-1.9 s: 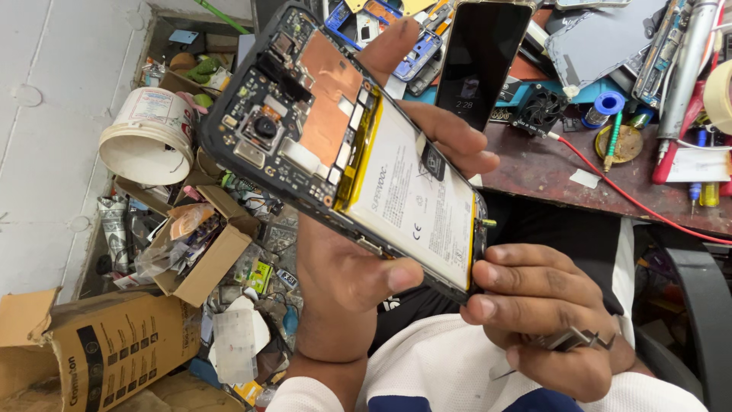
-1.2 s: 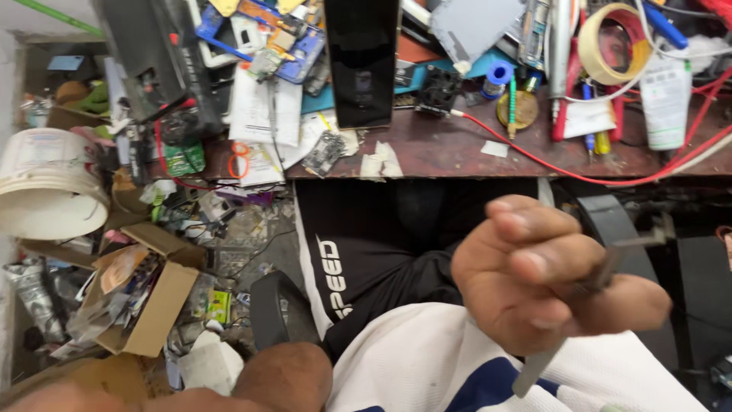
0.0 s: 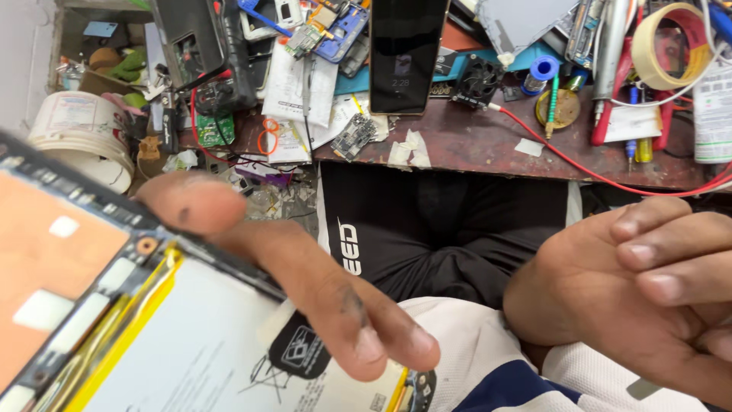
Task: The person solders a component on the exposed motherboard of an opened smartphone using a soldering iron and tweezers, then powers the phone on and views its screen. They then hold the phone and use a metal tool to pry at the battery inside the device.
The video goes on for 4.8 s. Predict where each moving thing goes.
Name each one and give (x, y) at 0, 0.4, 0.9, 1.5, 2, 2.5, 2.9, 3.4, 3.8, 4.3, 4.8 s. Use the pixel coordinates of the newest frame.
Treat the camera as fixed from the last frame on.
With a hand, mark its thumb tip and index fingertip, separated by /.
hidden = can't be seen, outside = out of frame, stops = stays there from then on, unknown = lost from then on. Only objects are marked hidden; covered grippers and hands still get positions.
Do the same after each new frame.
opened smartphone with exposed battery: (143, 332) (60, 388) (203, 394) (247, 323) (244, 332) (276, 331) (269, 333) (289, 337) stops
metal tweezers with bent tips: (703, 341) (689, 344) (694, 331) (580, 302) (540, 315) (536, 319) (528, 316) (525, 316) (522, 315) stops
left hand: (140, 268)/(229, 201) (134, 393)/outside (105, 368)/(249, 366) (205, 236)/(323, 178) (195, 247)/(272, 179) (217, 226)/(332, 181) (197, 247)/(364, 159) (227, 261)/(351, 177) (247, 262)/(364, 164) (266, 280)/(369, 175) (266, 258)/(371, 171)
right hand: outside/(697, 324) outside/(685, 318) outside/(671, 297) (534, 292)/(566, 274) (477, 301)/(506, 285) (473, 302)/(505, 292) (464, 294)/(497, 284) (457, 292)/(493, 283) (455, 293)/(491, 283) (456, 288)/(490, 281) (457, 289)/(491, 277)

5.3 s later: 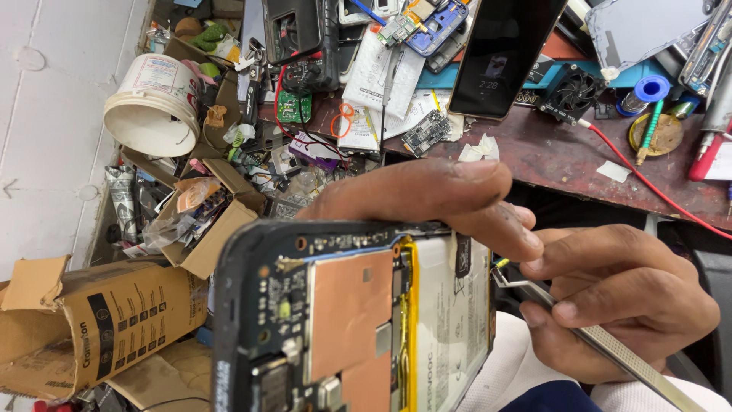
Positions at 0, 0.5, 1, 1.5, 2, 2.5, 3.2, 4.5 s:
opened smartphone with exposed battery: (400, 332) (402, 334) (398, 333) (313, 311) (298, 294) (360, 317) (399, 334) (402, 343)
metal tweezers with bent tips: (600, 341) (603, 341) (605, 343) (627, 379) (626, 384) (607, 368) (608, 363) (606, 358)
left hand: (390, 263)/(461, 184) (394, 311)/(473, 206) (398, 321)/(451, 199) (411, 219)/(459, 306) (386, 212)/(426, 293) (353, 237)/(437, 257) (321, 294)/(444, 304) (376, 321)/(452, 304)
right hand: (525, 301)/(561, 295) (526, 299)/(566, 295) (525, 305)/(562, 299) (532, 347)/(581, 343) (543, 357)/(606, 363) (530, 339)/(588, 328) (530, 333)/(584, 319) (530, 325)/(578, 320)

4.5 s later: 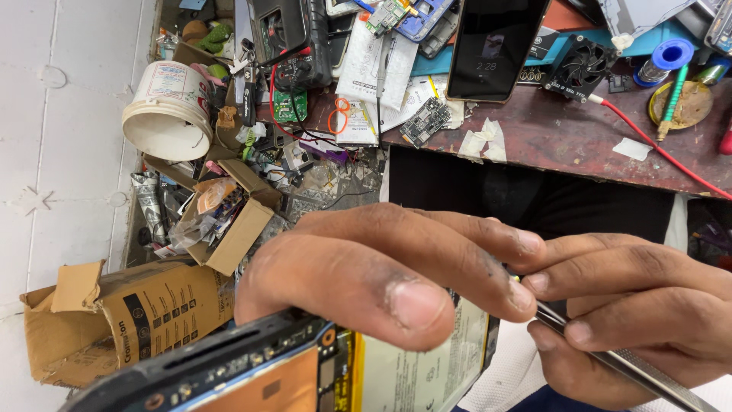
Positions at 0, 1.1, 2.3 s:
left hand: (320, 354)/(408, 329) (317, 346)/(404, 326) (344, 345)/(414, 331)

